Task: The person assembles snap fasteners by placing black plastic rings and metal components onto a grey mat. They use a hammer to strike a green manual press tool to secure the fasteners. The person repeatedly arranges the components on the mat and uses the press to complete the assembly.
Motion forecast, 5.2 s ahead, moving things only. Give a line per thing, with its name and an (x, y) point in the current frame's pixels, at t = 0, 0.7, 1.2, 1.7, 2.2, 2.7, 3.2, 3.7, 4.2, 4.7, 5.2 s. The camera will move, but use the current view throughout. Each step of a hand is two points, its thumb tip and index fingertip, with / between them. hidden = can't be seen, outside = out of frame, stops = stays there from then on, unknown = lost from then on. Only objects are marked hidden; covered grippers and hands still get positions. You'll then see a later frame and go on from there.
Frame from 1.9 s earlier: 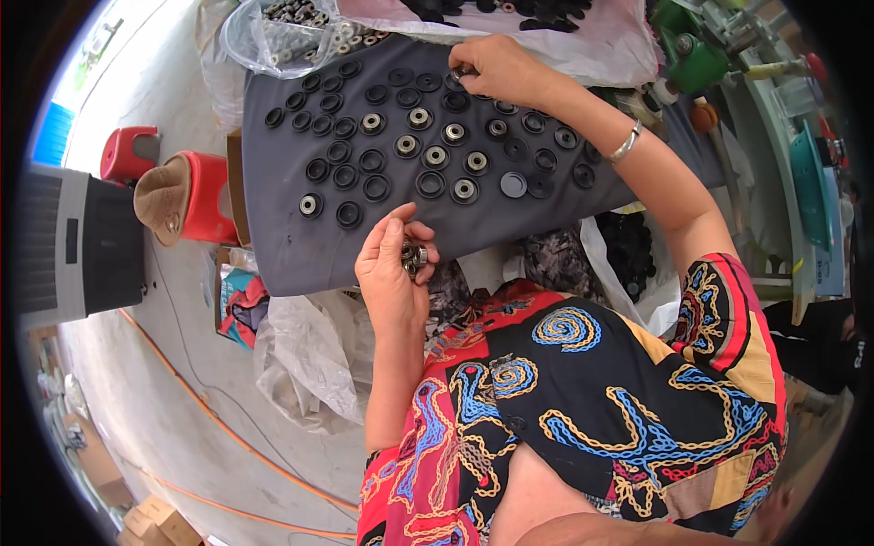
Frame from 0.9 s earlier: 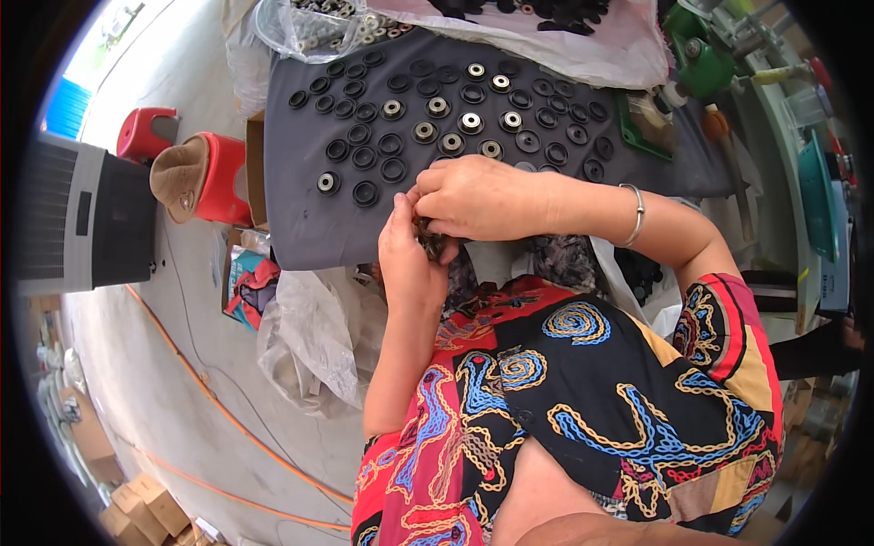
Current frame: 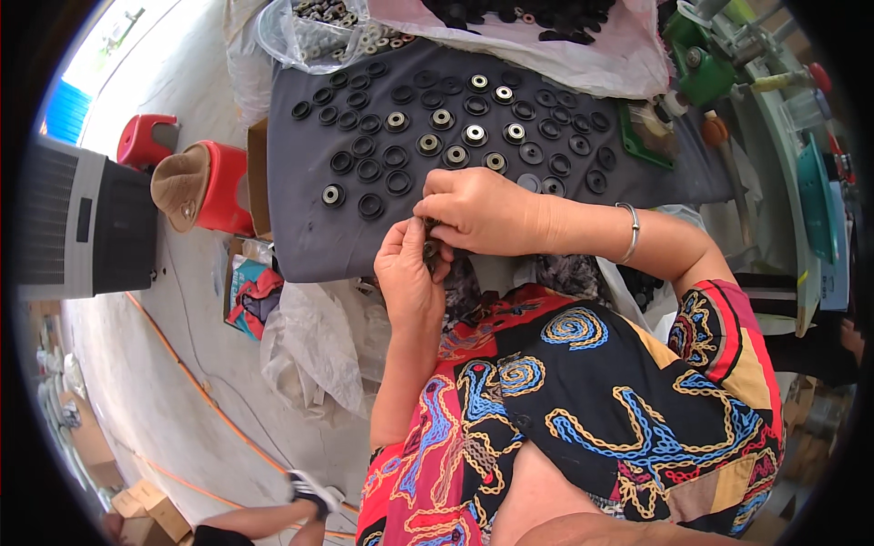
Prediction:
first handful of metal bearings: (432, 250) (415, 258) (412, 255) (421, 269) (418, 271) (413, 260) (423, 262) (442, 260) (469, 279) (459, 280) (460, 278)
small metal bearing: (427, 224) (451, 79) stops
small metal bearing: hidden hidden hidden hidden hidden hidden hidden hidden (531, 193) (515, 137) (521, 142)
left hand: (411, 216)/(424, 221) (394, 221)/(411, 213) (371, 222)/(409, 206) (386, 219)/(410, 210) (390, 219)/(410, 212) (387, 227)/(414, 218) (398, 229)/(421, 221) (401, 218)/(437, 217) (451, 228)/(485, 228) (437, 229)/(468, 227) (438, 228)/(469, 226)
right hand: (438, 225)/(430, 214) (461, 85)/(450, 74) (446, 107)/(441, 97) (442, 261)/(433, 248) (443, 266)/(438, 247) (438, 75)/(435, 66) (439, 78)/(447, 72) (451, 252)/(445, 238) (534, 197)/(525, 186) (517, 146)/(508, 134) (510, 183)/(513, 168)

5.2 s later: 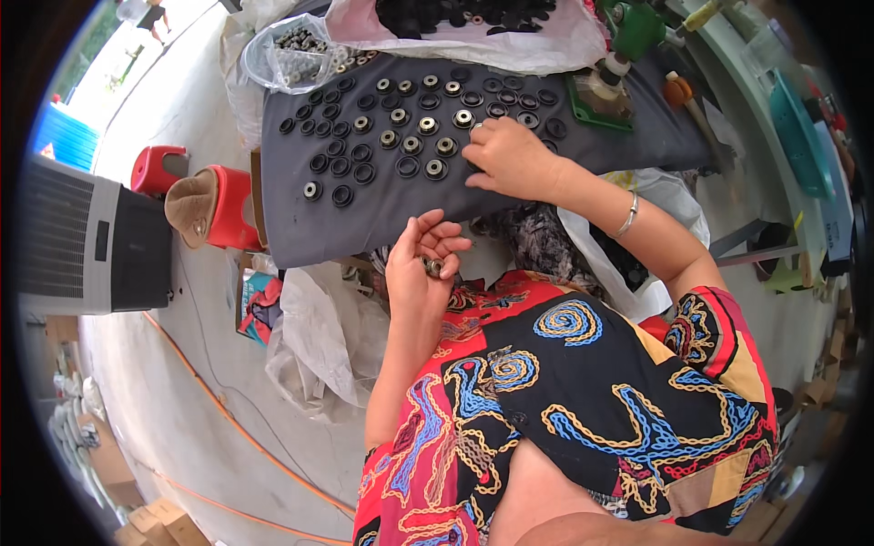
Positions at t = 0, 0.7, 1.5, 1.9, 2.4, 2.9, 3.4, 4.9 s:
first handful of metal bearings: (432, 266) (434, 267) (450, 266) (442, 267) (442, 265) hidden hidden hidden
small metal bearing: (478, 128) (483, 149) (490, 179) (499, 158) (497, 158) (503, 158) (511, 158) (511, 158)
small metal bearing: hidden hidden hidden hidden hidden (450, 252) (464, 250) (498, 78)
left hand: (406, 220)/(436, 215) (396, 221)/(439, 213) (404, 216)/(451, 210) (403, 217)/(445, 213) (405, 216)/(444, 212) (408, 207)/(452, 200) (417, 205)/(462, 196) (373, 204)/(391, 194)
right hand: (477, 172)/(477, 156) (463, 180)/(456, 169) (492, 184)/(487, 171) (508, 160)/(499, 153) (502, 160)/(501, 157) (499, 173)/(498, 164) (475, 255)/(468, 245) (546, 88)/(550, 84)

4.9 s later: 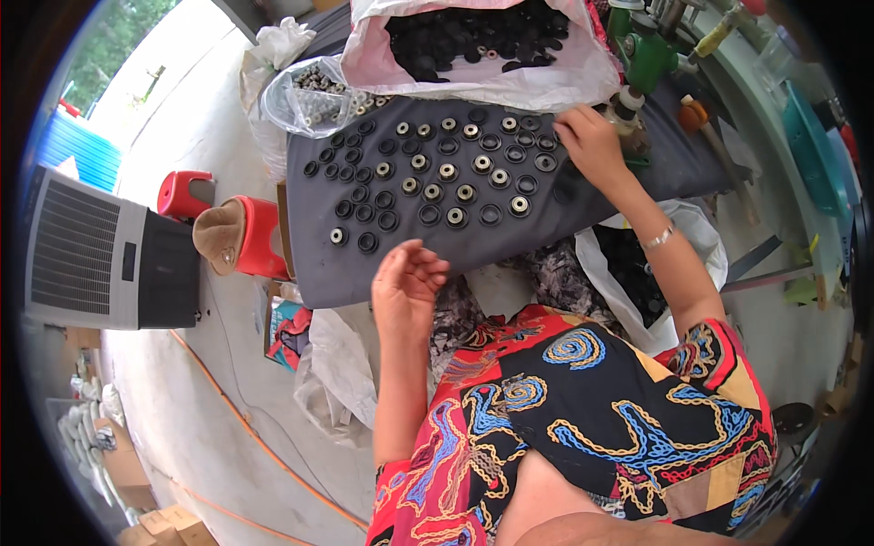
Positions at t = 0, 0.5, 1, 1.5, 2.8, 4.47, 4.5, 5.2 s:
second handful of metal bearings: hidden hidden hidden hidden (455, 244) (492, 286) stops
small metal bearing: hidden hidden hidden hidden (477, 281) (529, 121) stops
small metal bearing: hidden hidden hidden hidden hidden (495, 263) (499, 263) (543, 157)
left hand: (396, 249)/(412, 240) (325, 104)/(323, 104) (319, 104)/(312, 105) (314, 97)/(310, 101) (435, 211)/(451, 219) (478, 245)/(497, 235) (482, 245)/(502, 236) (469, 248)/(493, 252)
right hand: (557, 127)/(560, 123) (581, 164)/(587, 165) (572, 168)/(581, 165) (572, 168)/(579, 165) (484, 289)/(474, 276) (501, 265)/(488, 253) (503, 268)/(489, 254) (548, 162)/(544, 149)

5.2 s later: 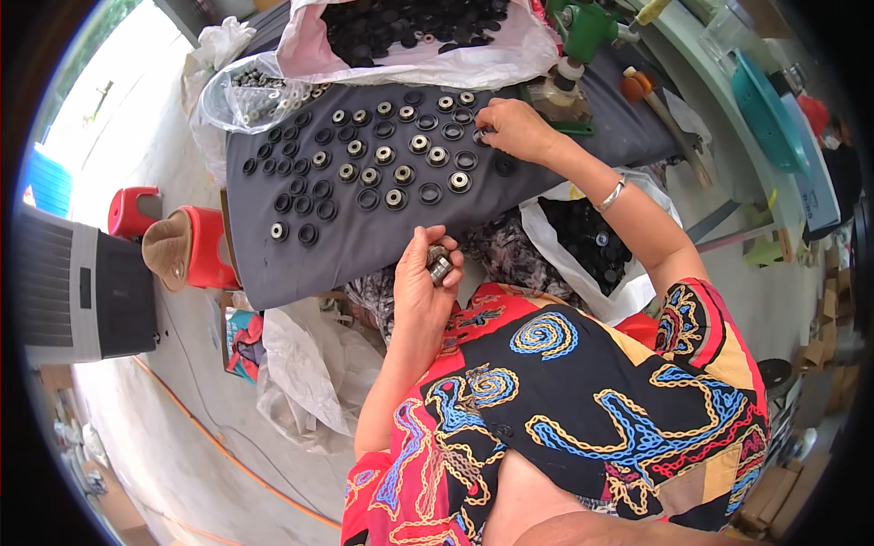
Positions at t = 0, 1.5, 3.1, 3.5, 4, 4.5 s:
second handful of metal bearings: (438, 265) (452, 268) (463, 273) (459, 265) (443, 266) (445, 265)
small metal bearing: hidden hidden hidden (494, 188) (513, 142) (510, 143)
left hand: (413, 228)/(437, 230) (428, 230)/(460, 234) (448, 231)/(465, 244) (446, 225)/(467, 236) (432, 228)/(452, 234) (433, 229)/(453, 233)
right hand: (487, 139)/(483, 126) (505, 168)/(507, 160) (466, 247)/(467, 238) (494, 197)/(493, 186) (514, 148)/(513, 137) (511, 146)/(518, 139)

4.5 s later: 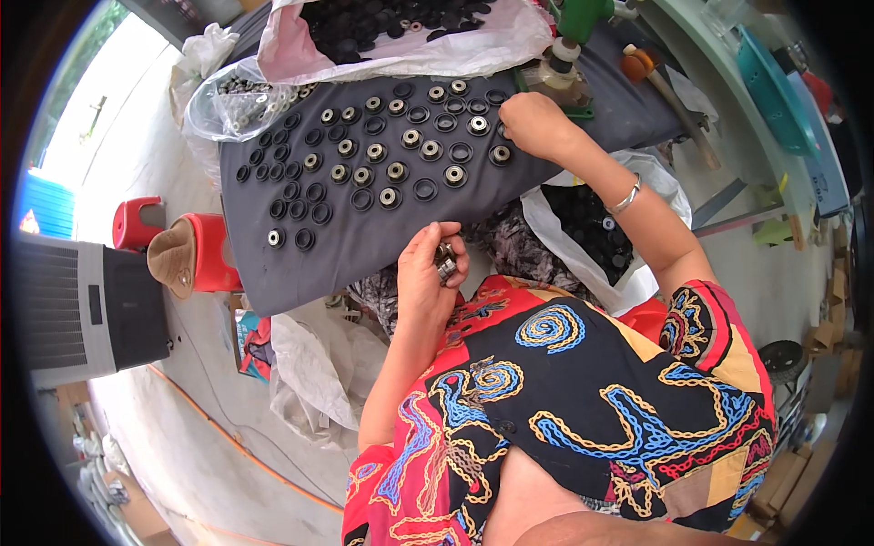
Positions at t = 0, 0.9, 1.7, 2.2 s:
second handful of metal bearings: (445, 261) (334, 236) hidden hidden
left hand: (431, 224)/(451, 228) (306, 203)/(323, 199) (202, 92)/(216, 90) (319, 219)/(324, 217)
right hand: (508, 132)/(515, 125) (528, 108)/(532, 111) (528, 125)/(535, 128) (532, 115)/(534, 116)

